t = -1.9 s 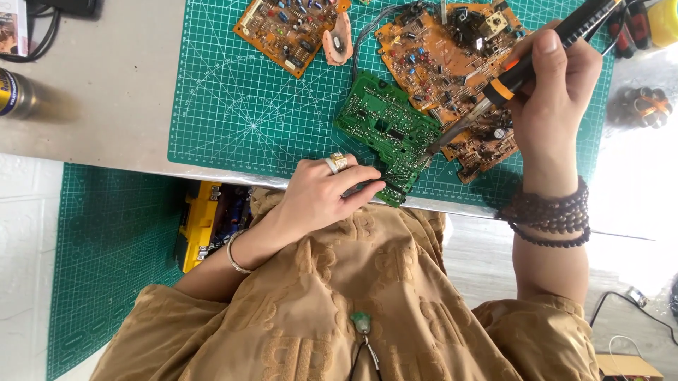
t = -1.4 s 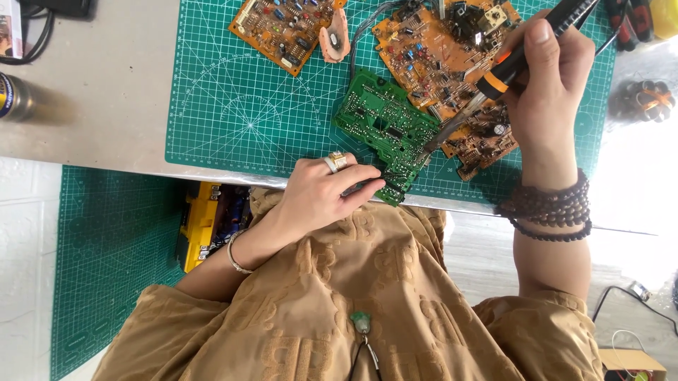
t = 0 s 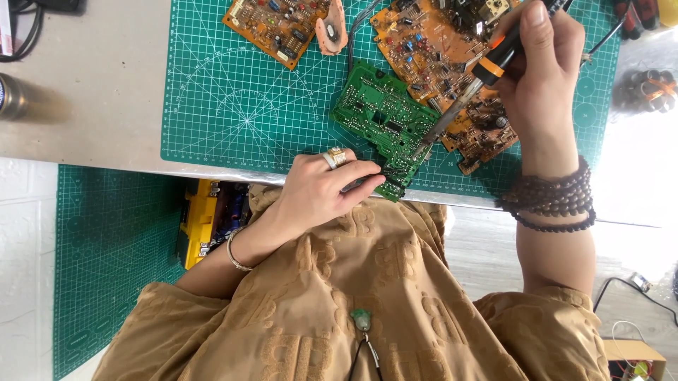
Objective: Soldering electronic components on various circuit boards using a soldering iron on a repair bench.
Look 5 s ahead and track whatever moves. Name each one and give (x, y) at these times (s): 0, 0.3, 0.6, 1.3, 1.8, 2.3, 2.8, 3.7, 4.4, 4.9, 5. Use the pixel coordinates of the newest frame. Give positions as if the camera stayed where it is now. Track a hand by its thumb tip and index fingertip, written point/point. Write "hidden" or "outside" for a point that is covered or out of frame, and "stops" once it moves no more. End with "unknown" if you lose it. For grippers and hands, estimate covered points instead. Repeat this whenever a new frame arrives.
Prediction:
black tweezers: (359, 182) (359, 182) (358, 182) (359, 182) (359, 183) (367, 173) (366, 174) (369, 174) stops
left hand: (382, 177)/(377, 171) (382, 177)/(377, 171) (381, 178)/(377, 170) (381, 179)/(377, 171) (382, 179)/(378, 171) (390, 170)/(386, 160) stops
right hand: (534, 11)/(499, 41) (548, 6)/(509, 37) (535, 12)/(502, 39) (537, 12)/(502, 38) stops

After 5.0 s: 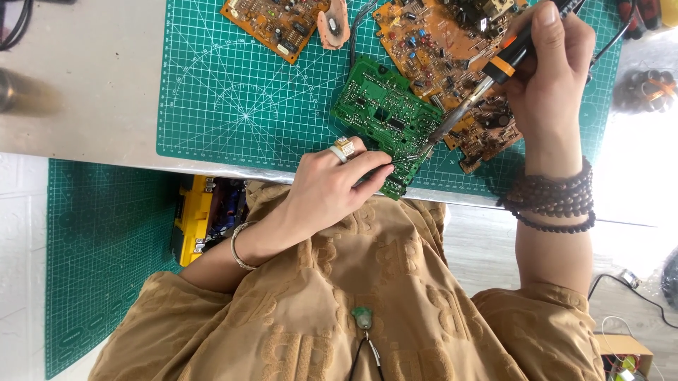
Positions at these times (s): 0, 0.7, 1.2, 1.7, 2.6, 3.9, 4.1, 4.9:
black tweezers: (373, 171) (375, 170) (376, 169) (367, 169) (365, 167) (381, 146) stops
left hand: (390, 167)/(387, 161) (391, 166)/(390, 160) (393, 165)/(391, 159) (387, 164)/(385, 158) (387, 163)/(383, 155) (401, 194)/(383, 164) (404, 201)/(379, 164) (405, 213)/(379, 169)
right hand: (548, 12)/(516, 36) (549, 12)/(516, 38) (550, 12)/(522, 32) (562, 10)/(535, 27) (559, 14)/(524, 33) (548, 14)/(523, 33) (545, 12)/(513, 35) (526, 7)/(500, 40)

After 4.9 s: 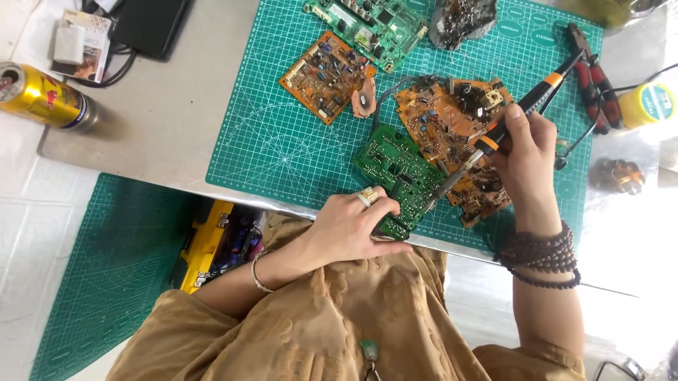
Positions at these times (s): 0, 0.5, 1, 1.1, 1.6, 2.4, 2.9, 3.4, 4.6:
black tweezers: (392, 195) (391, 194) (392, 196) (392, 196) (394, 193) (398, 203) (391, 208) stops
left hand: (412, 253)/(391, 214) (413, 253)/(391, 214) (412, 251)/(391, 216) (412, 249)/(390, 216) (413, 250)/(389, 216) (381, 216)/(395, 215) (372, 210)/(392, 202) (377, 210)/(394, 206) (378, 212)/(396, 206)

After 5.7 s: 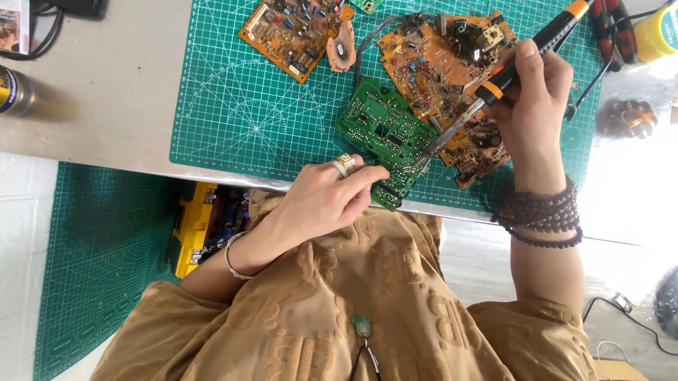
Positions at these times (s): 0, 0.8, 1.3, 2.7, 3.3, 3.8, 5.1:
black and orange soldering iron: (495, 86) (493, 85) (494, 85) (506, 78) (508, 77) (515, 74) (514, 79)
black tweezers: (380, 180) (370, 181) (370, 181) (326, 123) stops
left hand: (362, 181)/(384, 173) (361, 181)/(379, 171) (362, 180)/(379, 172) (327, 130)/(337, 113) stops
right hand: (524, 43)/(502, 67) (522, 43)/(500, 68) (524, 43)/(499, 66) (541, 34)/(513, 63) (544, 34)/(514, 64) (555, 32)/(519, 64) (559, 37)/(523, 65)

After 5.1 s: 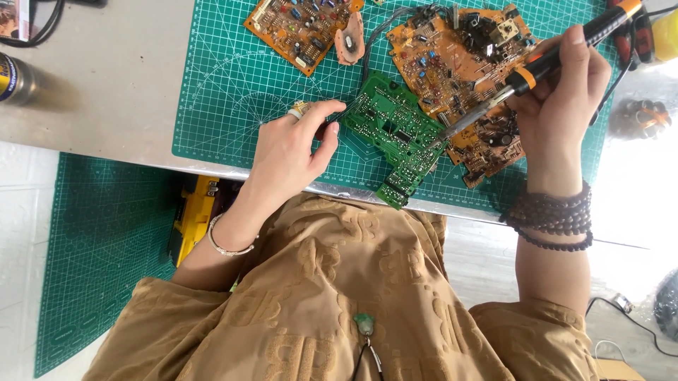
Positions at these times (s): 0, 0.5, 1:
black and orange soldering iron: (529, 75) (516, 86) (528, 82)
black tweezers: (331, 119) (327, 121) (323, 138)
left hand: (334, 123)/(343, 107) (335, 123)/(342, 106) (336, 137)/(332, 124)
right hand: (578, 32)/(539, 61) (556, 42)/(520, 72) (568, 36)/(528, 66)

